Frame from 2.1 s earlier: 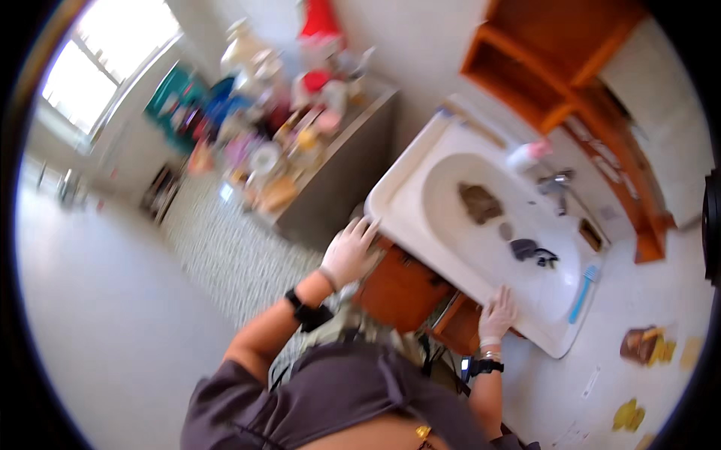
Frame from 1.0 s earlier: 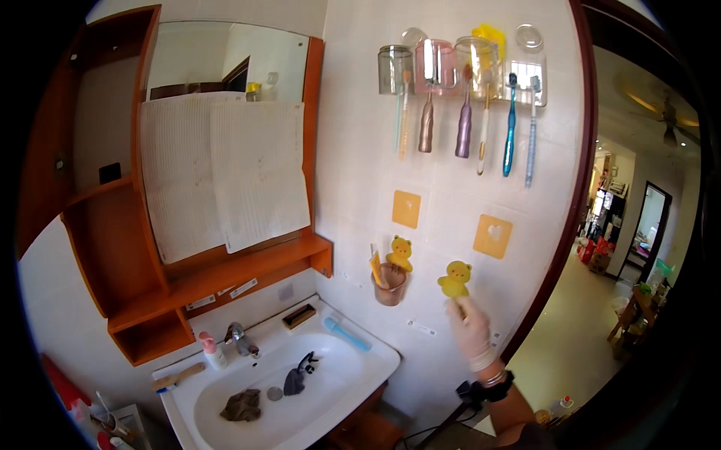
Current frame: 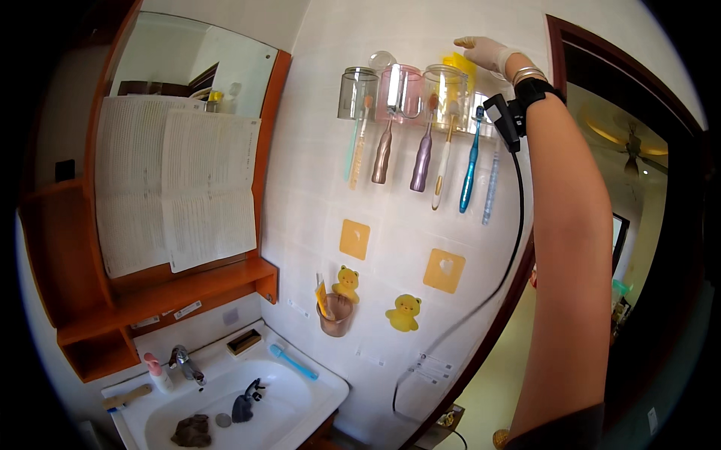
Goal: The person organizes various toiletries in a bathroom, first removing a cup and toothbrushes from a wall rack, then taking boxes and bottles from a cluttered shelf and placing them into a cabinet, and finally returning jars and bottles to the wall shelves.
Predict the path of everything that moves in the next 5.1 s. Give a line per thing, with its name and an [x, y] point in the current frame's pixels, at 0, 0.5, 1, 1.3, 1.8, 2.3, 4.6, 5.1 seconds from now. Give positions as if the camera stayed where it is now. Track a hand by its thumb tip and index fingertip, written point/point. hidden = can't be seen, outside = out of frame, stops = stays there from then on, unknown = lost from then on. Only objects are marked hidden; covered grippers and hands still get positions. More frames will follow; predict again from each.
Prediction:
right hand: [461, 51]/[451, 39] [454, 68]/[452, 59] [460, 48]/[463, 36] [539, 12]/[535, 11] [487, 88]/[494, 81] [482, 69]/[470, 54] unknown

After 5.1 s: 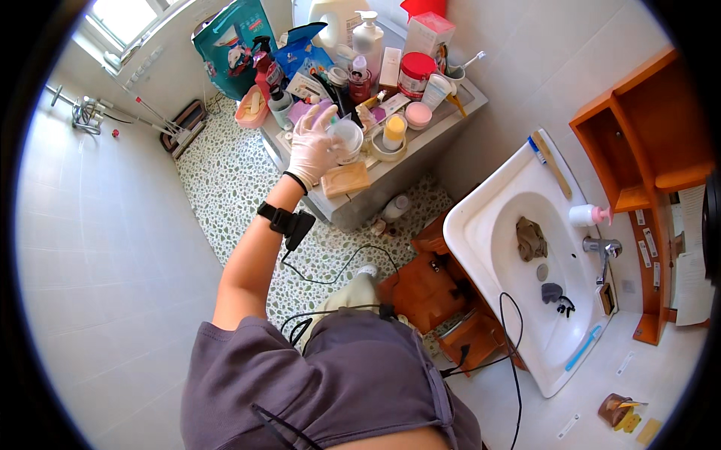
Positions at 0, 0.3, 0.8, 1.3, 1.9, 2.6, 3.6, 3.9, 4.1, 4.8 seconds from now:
small translucent plastic cup: [345, 137] [327, 99] [465, 268] [471, 405] outside [504, 443] [423, 266] hidden hidden hidden
green and white children's toothbrush: hidden [339, 136] [339, 136] [339, 136] [328, 126] [320, 118] [343, 131] [334, 136] [333, 132] [325, 112]
left hand: [341, 151]/[337, 143] [324, 106]/[321, 104] [456, 295]/[466, 252] [335, 123]/[331, 114] [318, 119]/[313, 105] [310, 97]/[310, 92] [341, 132]/[337, 123] [339, 139]/[334, 132] [336, 134]/[331, 130] [322, 100]/[329, 89]

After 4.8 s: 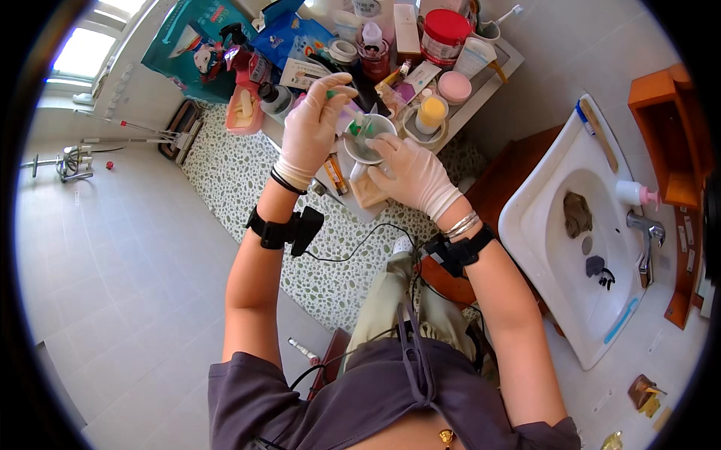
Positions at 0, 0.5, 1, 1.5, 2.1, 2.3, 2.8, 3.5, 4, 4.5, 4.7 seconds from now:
small translucent plastic cup: hidden [473, 209] [569, 350] [576, 403] [568, 365] [565, 362] [564, 367] [562, 345] [540, 323] [543, 338] [549, 342]
green and white children's toothbrush: [350, 116] [403, 123] [610, 345] hidden hidden hidden hidden hidden hidden hidden hidden
metallic green toothbrush with orange bristles: hidden hidden hidden hidden hidden hidden hidden hidden [513, 40] [488, 32] [484, 30]
left hand: [342, 96]/[347, 80] [336, 75]/[364, 56] [545, 372]/[592, 340] [568, 397]/[590, 400] [556, 361]/[573, 370] [552, 358]/[570, 368] [553, 364]/[571, 367] [538, 358]/[567, 325] [454, 215]/[454, 194] [485, 28]/[479, 17] [470, 11]/[468, 2]
right hand: [374, 169]/[378, 146] [488, 168]/[453, 134] [584, 338]/[574, 324] unknown

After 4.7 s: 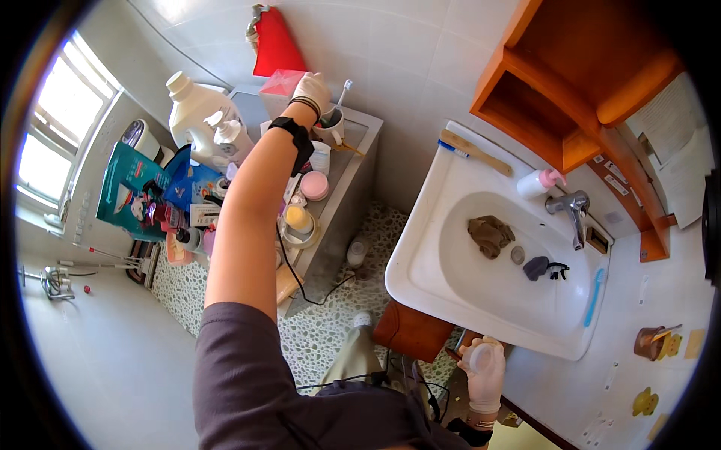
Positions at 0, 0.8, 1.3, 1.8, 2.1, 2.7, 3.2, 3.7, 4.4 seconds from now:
small translucent plastic cup: [482, 359] [436, 338] [464, 352] [486, 358] [506, 383] outside outside hidden hidden
metallic green toothbrush with orange bristles: [326, 115] [436, 273] [483, 313] [512, 325] [564, 362] outside hidden hidden hidden
blue and white patterned toothbrush: [341, 97] [341, 97] [346, 91] [344, 64] [500, 296] [593, 436] [637, 428] hidden hidden
left hand: [316, 100]/[313, 92] [420, 236]/[424, 228] [367, 108]/[354, 103] [327, 49]/[326, 37] [505, 271]/[512, 214] [578, 439]/[585, 428] [624, 433]/[628, 427] unknown
right hand: [503, 345]/[486, 339] [433, 334]/[431, 307] [463, 339]/[464, 317] [495, 344]/[494, 319] [514, 371]/[534, 336] outside/[603, 441] [621, 443]/[644, 423] unknown

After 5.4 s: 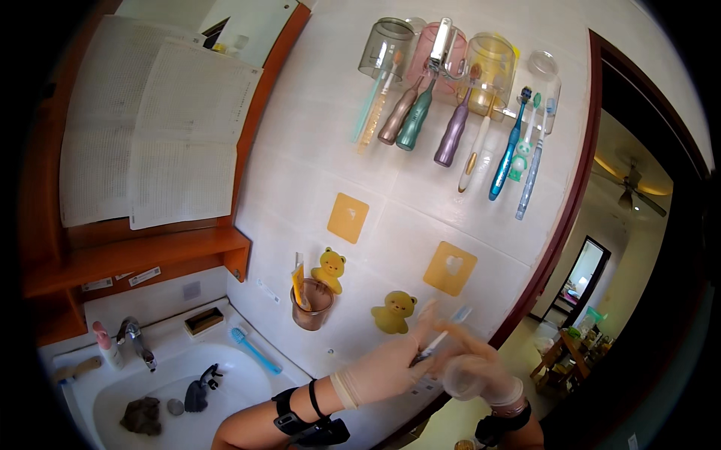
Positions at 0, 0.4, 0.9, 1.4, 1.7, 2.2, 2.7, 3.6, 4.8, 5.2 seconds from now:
small translucent plastic cup: [463, 377] [475, 358] [486, 368] [491, 368] [465, 381] outside hidden hidden hidden hidden
blue and white patterned toothbrush: [437, 341] [367, 316] [336, 107] [352, 93] [330, 89] stops
left hand: [431, 362]/[427, 308] [361, 330]/[363, 300] [354, 141]/[348, 127] [363, 127]/[355, 106] [343, 193]/[324, 176] outside/[309, 449] unknown
right hand: [460, 364]/[437, 330] [477, 339]/[454, 297] [493, 349]/[470, 320] [501, 352]/[477, 328] [474, 368]/[450, 351] [331, 431]/[300, 432] outside unknown

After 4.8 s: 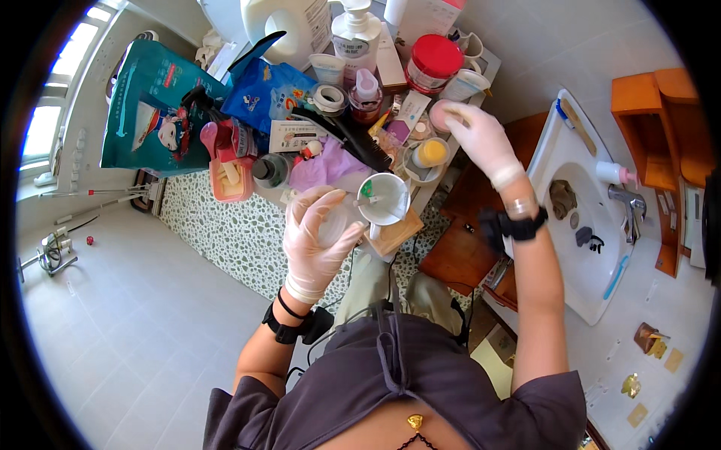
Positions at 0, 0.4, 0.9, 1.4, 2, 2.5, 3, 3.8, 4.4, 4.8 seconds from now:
small translucent plastic cup: [328, 223] [358, 272] [380, 278] [388, 269] [440, 288] [556, 358] hidden hidden [546, 358] [560, 337]
purple and white toothpaste tube: [406, 118] [406, 118] [401, 113] [407, 111] [562, 190] [616, 340] hidden hidden hidden hidden
left hand: [363, 230]/[343, 192] [366, 260]/[363, 254] [394, 263]/[385, 230] [399, 256]/[384, 228] [461, 268]/[451, 218] [570, 353]/[577, 341] [585, 371]/[590, 364] [569, 351]/[577, 340] [573, 343]/[573, 340] [565, 342]/[572, 313]
right hand: [450, 119]/[448, 108] [432, 98]/[430, 94] [416, 85]/[425, 97] [431, 83]/[434, 87] [624, 186]/[620, 182] [634, 357]/[632, 335] unknown

